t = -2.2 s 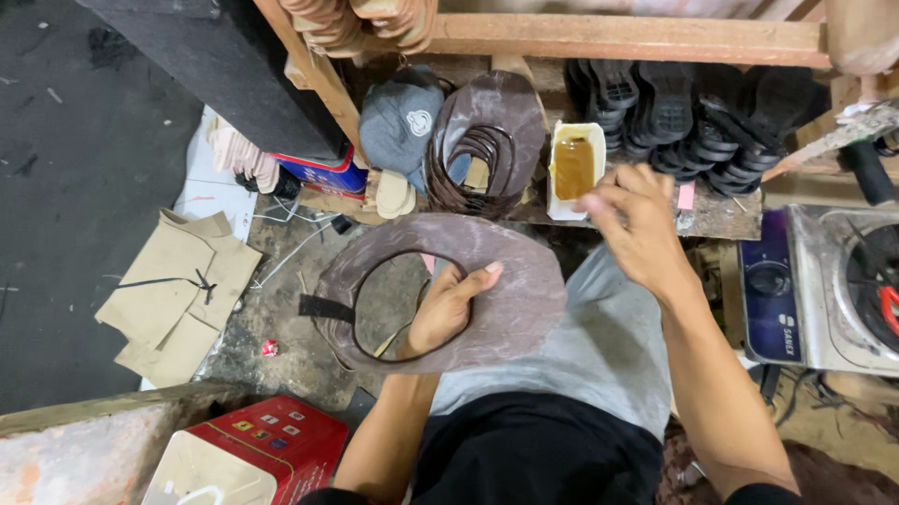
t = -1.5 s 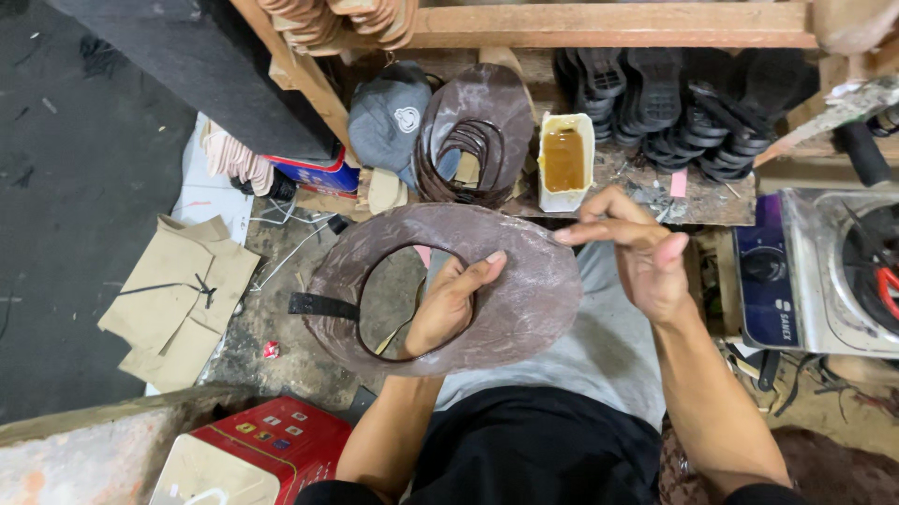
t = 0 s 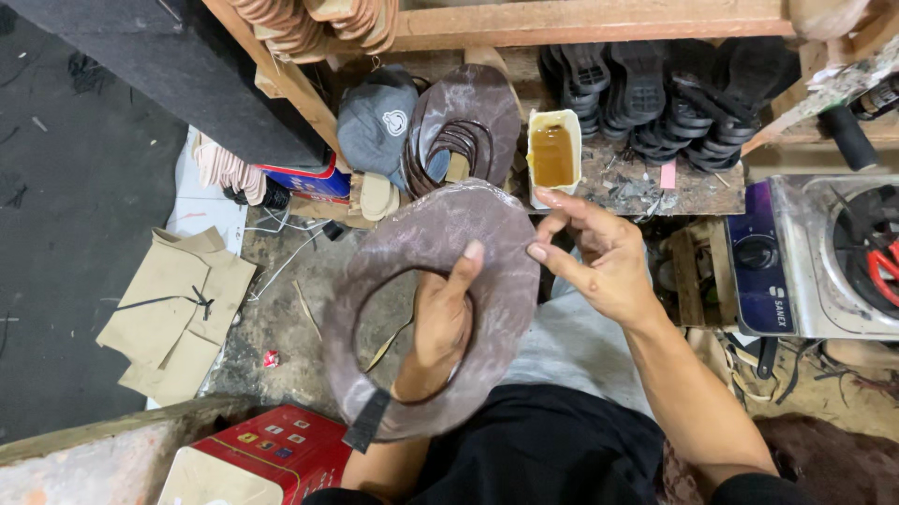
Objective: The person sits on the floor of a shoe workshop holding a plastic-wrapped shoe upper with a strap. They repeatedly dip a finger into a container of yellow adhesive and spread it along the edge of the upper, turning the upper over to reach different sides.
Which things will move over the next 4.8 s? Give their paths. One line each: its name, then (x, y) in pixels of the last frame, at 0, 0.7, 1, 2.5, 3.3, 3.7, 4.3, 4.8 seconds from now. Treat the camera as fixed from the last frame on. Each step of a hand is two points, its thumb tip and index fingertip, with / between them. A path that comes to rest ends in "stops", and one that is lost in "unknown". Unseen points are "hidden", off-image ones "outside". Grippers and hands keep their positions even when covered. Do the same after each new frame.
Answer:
brown patterned shoe upper with black strap: (457, 227) (456, 224) (412, 218) (452, 224) (443, 206) (436, 200) (424, 210) (487, 193)
left hand: (467, 253)/(478, 239) (472, 252)/(476, 230) (441, 241)/(440, 219) (491, 244)/(500, 239) (498, 246)/(502, 278) (487, 237)/(504, 260) (479, 259)/(476, 251) (490, 236)/(483, 228)
right hand: (540, 248)/(537, 197) (560, 238)/(522, 208) (554, 220)/(522, 203) (620, 268)/(533, 253) (582, 282)/(534, 233) (579, 307)/(531, 252) (501, 188)/(542, 172) (609, 263)/(532, 230)

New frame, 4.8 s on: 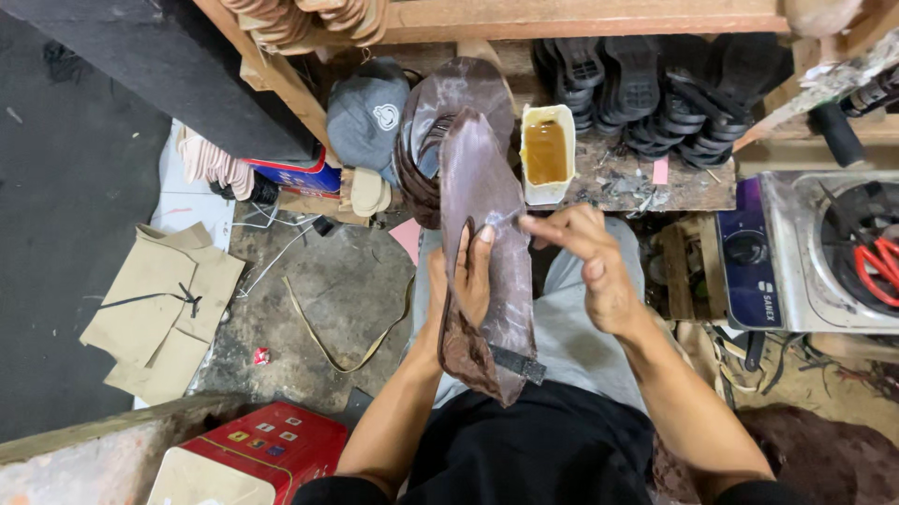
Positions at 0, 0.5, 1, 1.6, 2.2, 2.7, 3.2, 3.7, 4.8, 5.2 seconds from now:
brown patterned shoe upper with black strap: (480, 189) (439, 174) (404, 165) (429, 170) (431, 137) outside hidden hidden hidden hidden
left hand: (484, 233)/(476, 224) (465, 217)/(465, 212) (454, 210)/(460, 210) (483, 229)/(491, 222) (526, 185)/(521, 166) (500, 270)/(506, 236) (448, 294)/(455, 262) (443, 269)/(446, 238) (486, 168)/(473, 162) (491, 160)/(475, 159)
right hand: (603, 262)/(526, 228) (567, 319)/(517, 251) (570, 347)/(519, 277) (575, 304)/(526, 230) (560, 325)/(693, 268) outside unknown

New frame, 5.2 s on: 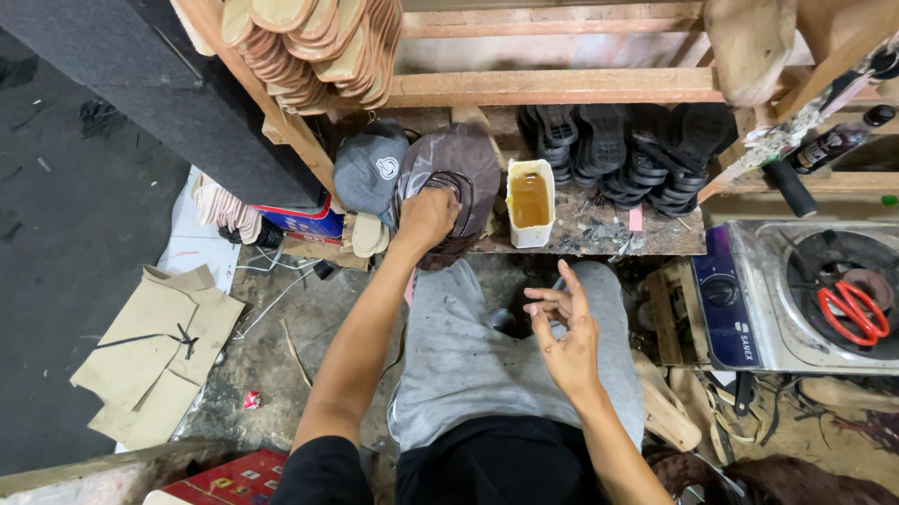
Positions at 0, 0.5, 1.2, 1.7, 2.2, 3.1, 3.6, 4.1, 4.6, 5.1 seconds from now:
brown patterned shoe upper with black strap: (458, 154) (453, 147) (602, 240) (501, 371) (371, 405) (372, 268) (453, 398) (503, 353) (496, 370) (435, 409)
left hand: (481, 206)/(466, 206) (461, 161)/(459, 159) (450, 263)/(475, 271) (517, 306)/(526, 292) (489, 298)/(491, 284) (483, 272)/(491, 261) (471, 273)/(473, 254) (469, 275)/(477, 259) (469, 274)/(471, 250) (464, 271)/(467, 252)
right hand: (530, 300)/(561, 248) (535, 300)/(565, 250) (606, 269)/(671, 223) (559, 321)/(597, 224) (488, 228)/(515, 186) (559, 279)/(511, 234) (550, 294)/(517, 253) (533, 303)/(509, 254) (544, 286)/(509, 239) (503, 222)/(516, 199)

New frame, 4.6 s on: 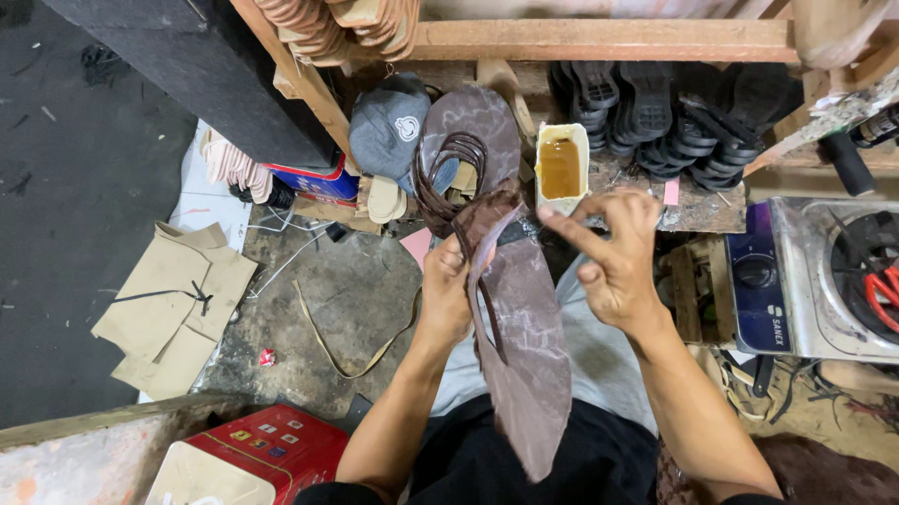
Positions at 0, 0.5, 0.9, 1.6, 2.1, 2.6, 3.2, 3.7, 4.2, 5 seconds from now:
brown patterned shoe upper with black strap: (527, 358) (461, 393) (466, 403) (495, 403) (502, 398) (494, 339) (490, 334) (511, 344) (507, 342) (503, 318)
left hand: (492, 247)/(495, 222) (486, 243)/(490, 223) (465, 251)/(479, 233) (488, 243)/(499, 227) (460, 217)/(481, 197) (518, 230)/(526, 239) (503, 250)/(511, 249) (524, 259)/(533, 247) (514, 244)/(522, 231) (474, 232)/(482, 222)
right hand: (578, 267)/(539, 213) (532, 193)/(545, 167) (528, 185)/(565, 182) (631, 262)/(539, 244) (604, 293)/(534, 254) (543, 248)/(574, 178) (514, 185)/(560, 178) (604, 232)/(531, 210) (619, 256)/(541, 228) (598, 267)/(536, 238)

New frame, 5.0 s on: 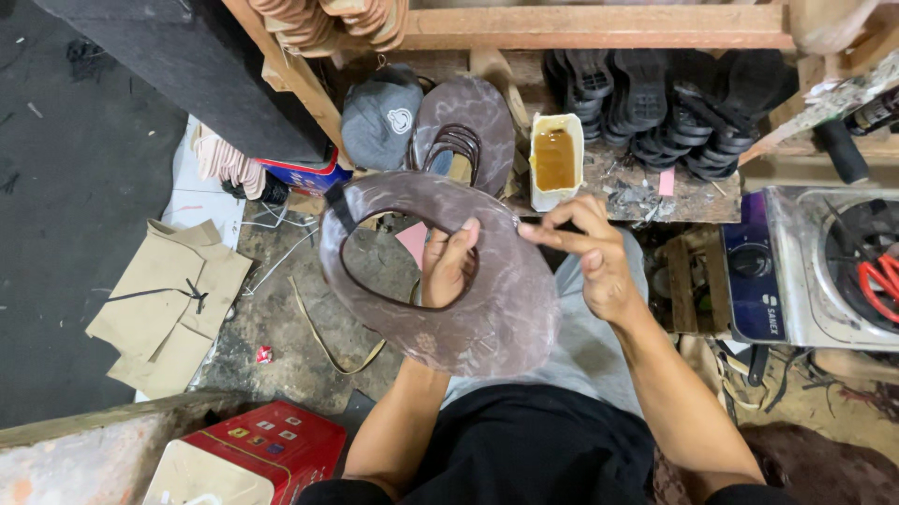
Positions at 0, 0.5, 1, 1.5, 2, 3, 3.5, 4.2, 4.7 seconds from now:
brown patterned shoe upper with black strap: (499, 311) (507, 276) (508, 280) (520, 285) (513, 281) (496, 265) (464, 236) (491, 248) (491, 248)
left hand: (468, 225)/(477, 215) (476, 250)/(485, 238) (475, 248)/(487, 246) (482, 252)/(493, 252) (478, 251)/(495, 252) (474, 255)/(485, 236) (465, 253)/(471, 234) (478, 260)/(489, 245) (470, 259)/(486, 258)
right hand: (594, 258)/(531, 230) (525, 175)/(547, 149) (580, 180)/(552, 192) (655, 212)/(543, 225) (661, 225)/(549, 226) (552, 223)/(509, 202) (563, 186)/(538, 162) (636, 207)/(541, 209) (615, 239)/(536, 219)

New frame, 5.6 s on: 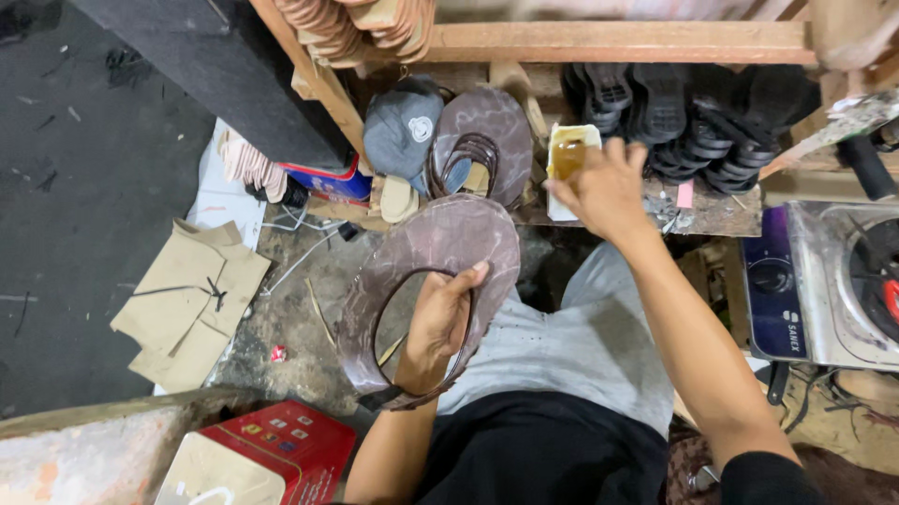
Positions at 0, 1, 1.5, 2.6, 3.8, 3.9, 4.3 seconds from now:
brown patterned shoe upper with black strap: (461, 238) (471, 231) (460, 223) (442, 217) (442, 200) (453, 223) (440, 218)
left hand: (480, 261)/(487, 261) (495, 259)/(498, 236) (488, 253)/(491, 233) (498, 262)/(499, 278) (495, 266)/(488, 242) (504, 275)/(503, 246) (491, 277)/(487, 253)
right hand: (534, 188)/(563, 177) (592, 291)/(544, 242) (576, 271)/(558, 219) (594, 199)/(572, 198) (567, 223)/(551, 216) (548, 192)/(555, 178) (532, 184)/(568, 181)

